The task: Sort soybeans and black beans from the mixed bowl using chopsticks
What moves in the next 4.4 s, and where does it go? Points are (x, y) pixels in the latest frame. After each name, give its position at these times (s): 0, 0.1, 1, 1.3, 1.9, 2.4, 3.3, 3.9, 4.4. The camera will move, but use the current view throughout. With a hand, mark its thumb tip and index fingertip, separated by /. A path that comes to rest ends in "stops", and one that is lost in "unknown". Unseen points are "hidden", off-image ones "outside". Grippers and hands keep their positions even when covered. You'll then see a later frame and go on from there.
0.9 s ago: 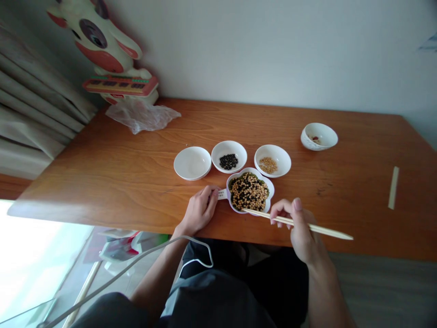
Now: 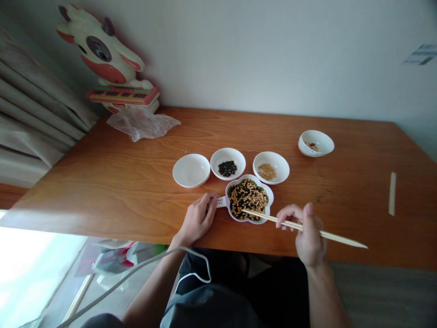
pair of wooden chopsticks: (305, 229) (313, 231) (302, 229) (299, 232) (294, 232) (291, 228) (300, 230) (302, 232) hidden
left hand: (217, 200)/(219, 201) (217, 201)/(219, 201) (216, 200)/(219, 201) (216, 201)/(219, 201) (217, 201)/(219, 202) (220, 209)/(223, 199) (219, 203)/(225, 198) (228, 201)/(230, 195) (228, 196)/(227, 189)
right hand: (310, 208)/(280, 226) (327, 213)/(288, 224) (321, 228)/(288, 216) (319, 230)/(283, 221) (310, 229)/(278, 220) (301, 223)/(275, 218) (321, 226)/(284, 219) (324, 227)/(287, 219) unknown

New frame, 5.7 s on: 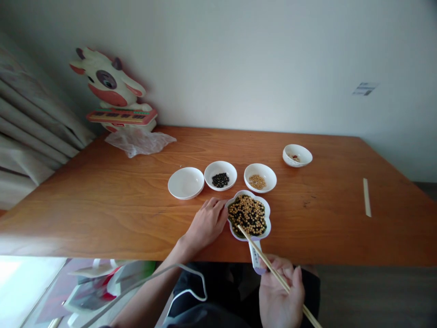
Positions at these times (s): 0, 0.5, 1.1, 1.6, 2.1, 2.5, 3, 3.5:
pair of wooden chopsticks: (280, 280) (299, 249) (290, 236) (294, 234) (292, 235) (290, 232) (287, 234) (285, 234)
purple flower-shaped handled bowl of mixed beans: (248, 216) (244, 219) (241, 219) (237, 214) (240, 213) (241, 211) stops
left hand: (226, 208)/(229, 208) (230, 227)/(218, 220) (223, 240)/(224, 217) (222, 237)/(220, 225) (226, 237)/(223, 224) (227, 233)/(225, 221) stops
right hand: (298, 269)/(273, 272) (309, 235)/(286, 234) (315, 236)/(291, 234) (304, 223)/(284, 223) (296, 224)/(280, 223) (297, 222)/(280, 222) (293, 222)/(276, 223) (291, 222)/(273, 224)

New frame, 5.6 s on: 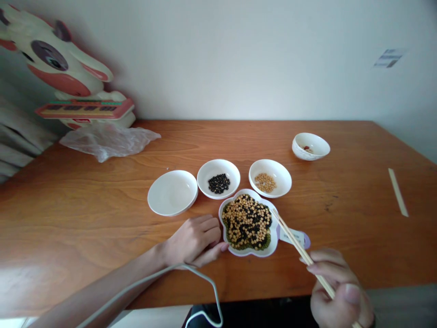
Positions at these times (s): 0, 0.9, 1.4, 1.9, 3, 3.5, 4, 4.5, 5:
pair of wooden chopsticks: (318, 273) (317, 257) (296, 254) (301, 230) (293, 226) (300, 229) (338, 251) (335, 265) (285, 264)
left hand: (224, 243)/(215, 248) (228, 232)/(219, 243) (226, 242)/(217, 248) (227, 236)/(219, 245) (227, 236)/(220, 245) (227, 236)/(219, 247) (224, 233)/(221, 243) (225, 235)/(221, 245) (225, 236)/(220, 246)
right hand: (347, 284)/(310, 275) (331, 250)/(301, 244) (313, 249)/(282, 245) (316, 211)/(273, 223) (309, 209)/(267, 222) (322, 212)/(274, 224) (387, 263)/(315, 232) (369, 272)/(312, 243) (305, 276)/(267, 252)

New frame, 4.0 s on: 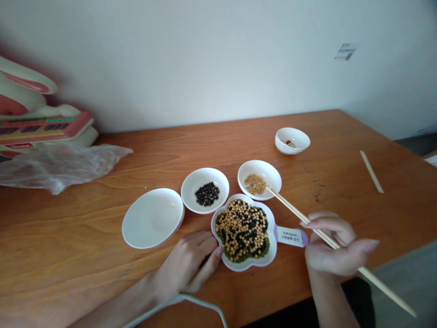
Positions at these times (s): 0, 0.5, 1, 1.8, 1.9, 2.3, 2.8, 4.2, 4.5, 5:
pair of wooden chopsticks: (337, 248) (337, 265) (289, 277) (283, 277) (284, 276) (277, 273) (276, 268) (274, 266) (276, 266) (303, 254)
right hand: (383, 252)/(311, 230) (370, 266)/(311, 244) (312, 288)/(269, 264) (287, 269)/(258, 260) (289, 268)/(258, 260) (280, 268)/(256, 259) (298, 273)/(260, 261) (288, 265)/(258, 253) (294, 266)/(260, 255) (355, 283)/(295, 246)

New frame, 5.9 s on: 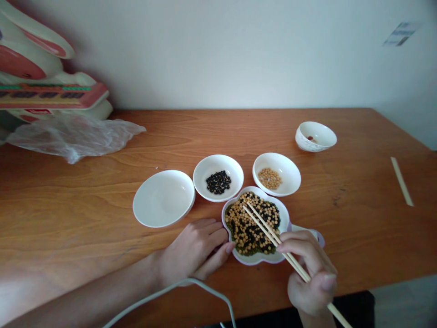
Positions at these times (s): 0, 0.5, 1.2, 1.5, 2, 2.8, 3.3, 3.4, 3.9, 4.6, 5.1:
pair of wooden chopsticks: (296, 265) (292, 264) (319, 250) (318, 249) (282, 259) (285, 258) (290, 262) (291, 262) (299, 258) (319, 256) (319, 255)
right hand: (333, 284)/(279, 252) (305, 260)/(273, 245) (375, 295)/(308, 247) (365, 278)/(308, 240) (306, 264)/(268, 242) (300, 255)/(268, 238) (298, 249)/(269, 238) (299, 250)/(269, 239) (345, 283)/(289, 247) (360, 272)/(304, 239) (362, 270)/(304, 237)

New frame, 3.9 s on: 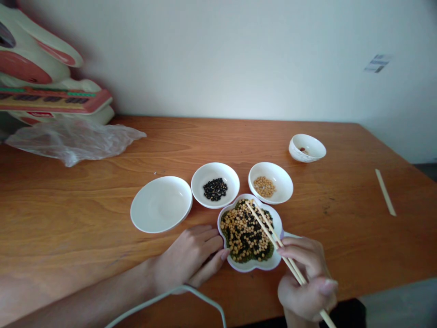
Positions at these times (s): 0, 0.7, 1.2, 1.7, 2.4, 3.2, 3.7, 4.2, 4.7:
pair of wooden chopsticks: (290, 264) (309, 262) (309, 262) (301, 268) (281, 276) (280, 277) (281, 277) (279, 278) (284, 280)
right hand: (331, 288)/(281, 254) (345, 277)/(296, 246) (347, 276)/(295, 244) (342, 288)/(287, 256) (287, 267)/(260, 255) (290, 275)/(259, 258) (295, 277)/(261, 261) (296, 280)/(260, 256) (284, 261)/(259, 254)

